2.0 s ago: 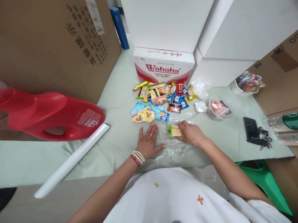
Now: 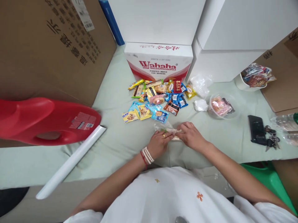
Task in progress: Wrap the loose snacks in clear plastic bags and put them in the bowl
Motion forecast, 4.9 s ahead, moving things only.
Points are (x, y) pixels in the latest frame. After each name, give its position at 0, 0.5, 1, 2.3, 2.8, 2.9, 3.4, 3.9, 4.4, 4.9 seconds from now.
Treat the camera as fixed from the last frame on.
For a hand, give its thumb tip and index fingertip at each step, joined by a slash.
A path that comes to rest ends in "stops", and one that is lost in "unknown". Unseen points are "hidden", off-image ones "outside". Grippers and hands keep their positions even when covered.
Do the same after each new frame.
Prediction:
green-edged yellow cracker packets: (173, 134) (172, 136) (172, 137) (177, 134) (167, 140) (167, 138) (171, 135) (238, 107) (229, 102) (231, 102)
clear plastic wrap sheet: (171, 133) (171, 135) (171, 137) (177, 134) (167, 140) (167, 139) (171, 136) (238, 107) (229, 102) (231, 102)
left hand: (167, 141)/(175, 138) (157, 136)/(165, 137) (161, 138)/(158, 139) (171, 138)/(169, 132) (171, 137)/(171, 138) (170, 135)/(170, 138) (172, 135)/(166, 129) (169, 137)/(166, 130) (153, 139)/(150, 135) (147, 100)/(150, 100)
right hand: (178, 135)/(175, 136) (179, 138)/(173, 136) (180, 144)/(173, 140) (187, 127)/(186, 127) (174, 142)/(167, 137) (167, 148)/(165, 134) (178, 139)/(176, 132) (242, 109)/(242, 105) (231, 95)/(233, 103) (224, 137)/(223, 132)

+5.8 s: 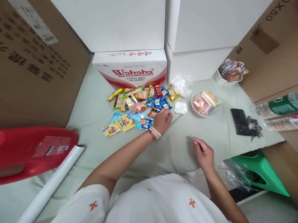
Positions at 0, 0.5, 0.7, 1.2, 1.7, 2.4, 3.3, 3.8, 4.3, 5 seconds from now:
clear plastic wrap sheet: hidden hidden hidden (178, 111) (154, 142) (152, 146) (158, 143) (164, 159) (160, 145) (153, 151)
left hand: (172, 114)/(172, 115) (171, 117)/(171, 119) (170, 115)/(172, 116) (175, 117)/(176, 117) (150, 146)/(154, 146) (143, 143)/(148, 142) (147, 141)/(144, 142) (157, 147)/(155, 148) (158, 143)/(154, 146) (142, 142)/(144, 147)
right hand: (195, 142)/(192, 140) (202, 150)/(198, 146) (195, 140)/(192, 137) (199, 137)/(196, 134) (169, 121)/(168, 114) (159, 142)/(162, 144) (178, 144)/(180, 144) (181, 148)/(182, 148) (171, 148)/(175, 151) (168, 133)/(169, 135)

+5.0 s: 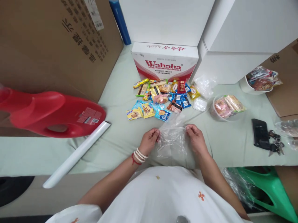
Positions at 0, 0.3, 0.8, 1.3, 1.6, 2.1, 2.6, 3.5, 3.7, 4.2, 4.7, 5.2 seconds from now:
clear plastic wrap sheet: (172, 140) (172, 133) (169, 135) (180, 137) (179, 138) (179, 138) (179, 138) (179, 138) (179, 138) (179, 138) (179, 138) (175, 142)
green-edged brown-striped cracker packets: (143, 89) (143, 89) (143, 89) (143, 89) (143, 89) (143, 89) (143, 89) (140, 92) (140, 91) (178, 107) (174, 135) (174, 133)
left hand: (162, 130)/(161, 136) (155, 127)/(154, 130) (145, 133)/(144, 133) (160, 134)/(160, 123) (162, 136)/(160, 122) (161, 136)/(159, 123) (161, 136)/(160, 123) (161, 136)/(160, 124) (161, 136)/(160, 124) (161, 135)/(159, 122) (163, 144)/(167, 133) (152, 153)/(162, 141)
right hand: (186, 127)/(186, 130) (192, 126)/(194, 128) (194, 124)/(196, 128) (205, 130)/(205, 132) (187, 99)/(186, 101) (164, 89)/(164, 83) (143, 89)/(139, 90) (144, 90)/(140, 90) (145, 89)/(140, 86) (176, 118)/(178, 112) (182, 140)/(178, 131) (182, 146)/(178, 131)

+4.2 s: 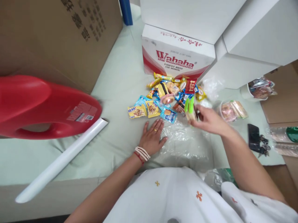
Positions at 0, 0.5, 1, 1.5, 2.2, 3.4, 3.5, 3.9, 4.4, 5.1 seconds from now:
clear plastic wrap sheet: (185, 141) (185, 141) (183, 146) (181, 132) (177, 131) (184, 136) (186, 135) (187, 136) (177, 136) (179, 135)
green-edged brown-striped cracker packets: (191, 110) (179, 137) (180, 135) (181, 134) (181, 132) (183, 135) (184, 135) (185, 137) (176, 135) (178, 135)
left hand: (167, 137)/(165, 122) (169, 146)/(174, 135) (158, 156)/(169, 143) (160, 130)/(159, 132) (175, 138)/(181, 134) (178, 134)/(180, 131) (177, 134)/(179, 132) (178, 135)/(181, 132) (170, 135)/(176, 126) (167, 134)/(169, 122)
right hand: (189, 121)/(190, 115) (188, 143)/(184, 132) (189, 149)/(186, 134) (201, 135)/(197, 136) (189, 126)/(183, 127) (191, 137)/(184, 132) (193, 133)/(192, 125) (196, 129)/(194, 130) (180, 139)/(176, 131) (173, 141)/(172, 131)

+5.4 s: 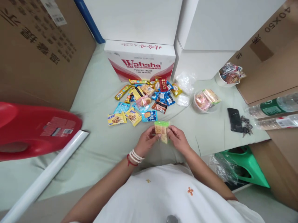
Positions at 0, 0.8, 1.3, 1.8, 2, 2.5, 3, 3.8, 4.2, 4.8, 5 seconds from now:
clear plastic wrap sheet: (162, 132) (204, 99) (203, 95) (209, 84) (206, 80) (209, 81) stops
green-edged brown-striped cracker packets: (162, 131) (204, 99) (204, 95) (209, 84) (206, 80) (209, 81) stops
clear round plastic bowl: (205, 102) (205, 102) (204, 100) (208, 88) (205, 86) stops
clear plastic wrap sheet: hidden hidden hidden hidden hidden (184, 98) (167, 126) (165, 131) (161, 136) (160, 145) (159, 142)
left hand: (162, 134)/(162, 128) (159, 141)/(159, 136) (160, 143)/(158, 136) (159, 143)/(161, 142) (158, 144)/(161, 142) (154, 144)/(156, 145) (168, 134)/(165, 126) (166, 134)/(165, 133) (152, 129)/(151, 131) (165, 135)/(164, 133) (161, 129)/(160, 131)
right hand: (165, 131)/(163, 133) (208, 101)/(205, 98) (201, 104)/(200, 99) (215, 97)/(211, 97) (210, 94)/(208, 93) (190, 103)/(185, 102) (166, 127)/(168, 128) (166, 130)/(167, 131) (177, 133)/(176, 131) (165, 136)/(166, 138) (169, 134)/(168, 135)

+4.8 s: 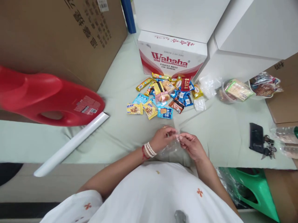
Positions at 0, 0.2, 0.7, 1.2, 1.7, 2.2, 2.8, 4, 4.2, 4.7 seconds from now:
clear plastic wrap sheet: (172, 144) (171, 141) (172, 137) (180, 134) (174, 137) (180, 136) (179, 143) (178, 138) (173, 132) (170, 140)
left hand: (179, 136)/(177, 133) (177, 129)/(174, 130) (168, 129)/(165, 130) (173, 126)/(169, 128) (157, 121)/(155, 112) (171, 131)/(173, 127) (178, 126)/(173, 125) (151, 113)/(147, 115) (150, 114)/(150, 109) (159, 143)/(164, 133)
right hand: (179, 137)/(179, 139) (184, 135)/(182, 136) (187, 127)/(187, 128) (191, 122)/(192, 125) (185, 129)/(184, 128) (190, 125)/(188, 126) (175, 121)/(175, 121) (206, 120)/(207, 121) (196, 114)/(197, 116) (177, 144)/(172, 135)

